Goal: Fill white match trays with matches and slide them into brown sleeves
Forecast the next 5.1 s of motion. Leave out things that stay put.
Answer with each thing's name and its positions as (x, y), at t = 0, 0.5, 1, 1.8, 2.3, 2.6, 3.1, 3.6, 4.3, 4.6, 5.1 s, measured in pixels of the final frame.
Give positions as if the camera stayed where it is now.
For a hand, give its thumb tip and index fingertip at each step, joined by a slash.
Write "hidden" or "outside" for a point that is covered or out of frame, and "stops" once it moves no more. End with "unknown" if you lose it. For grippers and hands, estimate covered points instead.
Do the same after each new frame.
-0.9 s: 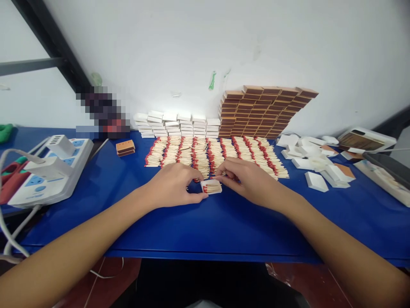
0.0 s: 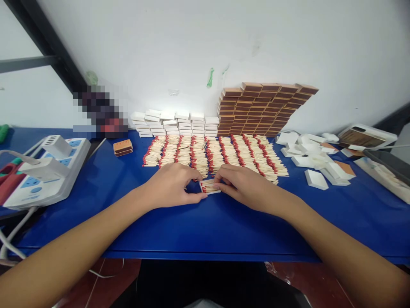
red-tipped match: hidden hidden hidden hidden hidden hidden (217, 172) (209, 181) hidden hidden hidden
right hand: (216, 185)/(221, 188) (214, 184)/(219, 188) (221, 174)/(221, 177) (215, 186)/(215, 188) (221, 172)/(223, 175) (221, 171)/(220, 174) (221, 170)/(219, 174) (217, 180)/(217, 181) (217, 185)/(218, 186) (211, 188)/(215, 190) (209, 190)/(212, 191)

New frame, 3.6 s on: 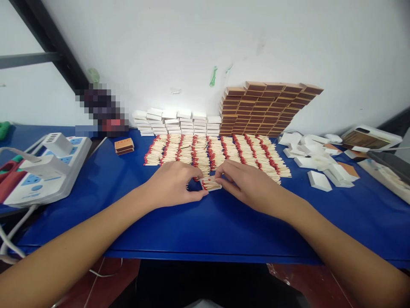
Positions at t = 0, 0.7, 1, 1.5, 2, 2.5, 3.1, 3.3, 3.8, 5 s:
white match tray: (211, 183) (212, 187) (213, 189) (214, 192) (214, 191) (215, 191) (212, 186) (212, 187) (214, 190) (212, 185)
red-tipped match: hidden hidden hidden hidden (221, 174) (221, 172) (212, 184) hidden hidden hidden
red-tipped match: hidden hidden hidden hidden hidden hidden hidden hidden (220, 171) (212, 182)
left hand: (205, 191)/(196, 186) (206, 195)/(196, 189) (207, 196)/(197, 191) (208, 199)/(202, 191) (207, 198)/(204, 191) (208, 199)/(203, 192) (205, 193)/(197, 189) (206, 194)/(199, 189) (207, 198)/(202, 191) (206, 192)/(199, 188)
right hand: (218, 180)/(219, 181) (218, 184)/(219, 186) (212, 187)/(216, 190) (211, 189)/(213, 191) (223, 175)/(220, 175) (223, 173)/(219, 174) (217, 184)/(217, 186) (218, 181)/(217, 183) (223, 172)/(217, 170) (218, 181)/(219, 183)

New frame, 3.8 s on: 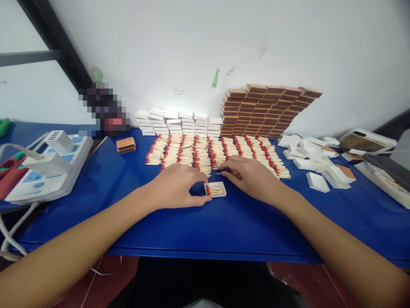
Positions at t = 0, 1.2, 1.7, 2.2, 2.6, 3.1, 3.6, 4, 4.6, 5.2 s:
red-tipped match: (221, 171) (213, 182) hidden hidden hidden hidden hidden hidden hidden hidden
red-tipped match: hidden hidden (219, 169) (216, 179) (212, 183) (215, 183) hidden hidden hidden hidden
right hand: (224, 172)/(218, 170) (220, 180)/(220, 183) (224, 168)/(224, 170) (225, 178)/(226, 180) (220, 184)/(220, 186) (224, 182)/(229, 186) (225, 172)/(218, 170) (223, 171)/(217, 171) (222, 172)/(225, 174) (223, 173)/(224, 176)

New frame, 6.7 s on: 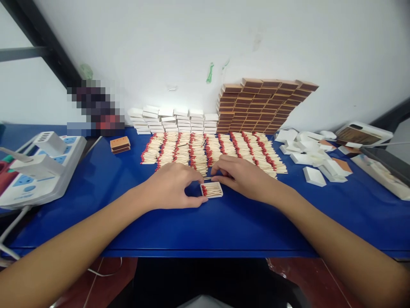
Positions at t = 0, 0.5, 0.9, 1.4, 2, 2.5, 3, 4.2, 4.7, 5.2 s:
white match tray: (211, 190) (210, 185) (212, 194) (213, 199) (212, 193) (210, 189) (209, 185) (210, 193) (211, 193) (208, 184)
left hand: (205, 198)/(201, 189) (204, 194)/(199, 186) (205, 202)/(202, 190) (205, 207)/(204, 194) (205, 201)/(203, 191) (204, 197)/(201, 186) (204, 193)/(199, 184) (204, 203)/(201, 190) (204, 202)/(201, 190) (203, 193)/(197, 185)
right hand: (214, 176)/(216, 177) (220, 173)/(222, 177) (213, 177)/(213, 179) (208, 178)/(206, 181) (219, 178)/(218, 178) (217, 177)/(220, 180) (215, 180)/(220, 182) (217, 175)/(220, 179) (218, 177)/(220, 180) (215, 182)/(218, 184)

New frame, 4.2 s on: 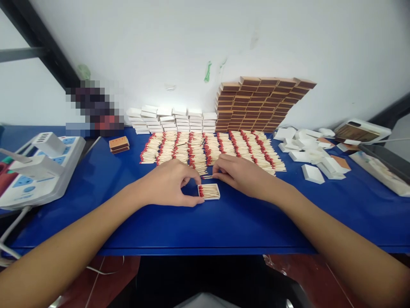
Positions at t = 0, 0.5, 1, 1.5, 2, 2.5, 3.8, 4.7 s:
white match tray: (209, 192) (209, 192) (207, 183) (209, 190) (209, 189) (207, 181) stops
left hand: (202, 201)/(200, 189) (202, 200)/(199, 189) (202, 191)/(196, 184) (202, 199)/(199, 187) (202, 198)/(199, 187) (201, 190)/(194, 183) (201, 195)/(198, 185) (203, 191)/(198, 183)
right hand: (215, 174)/(218, 178) (217, 176)/(219, 179) (214, 181)/(217, 182) (221, 166)/(220, 169) (220, 166)/(223, 170) (213, 178)/(216, 181) (216, 171)/(219, 175) (211, 179)/(212, 181)

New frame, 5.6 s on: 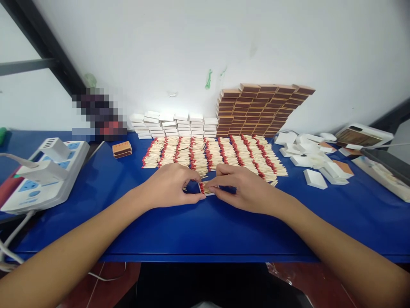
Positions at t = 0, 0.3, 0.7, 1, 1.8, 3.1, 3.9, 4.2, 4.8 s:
right hand: (213, 189)/(206, 191) (218, 190)/(209, 191) (220, 189)/(212, 190) (219, 189)/(211, 190) (217, 189)/(208, 191) (214, 186)/(217, 188) (213, 186)/(205, 188) stops

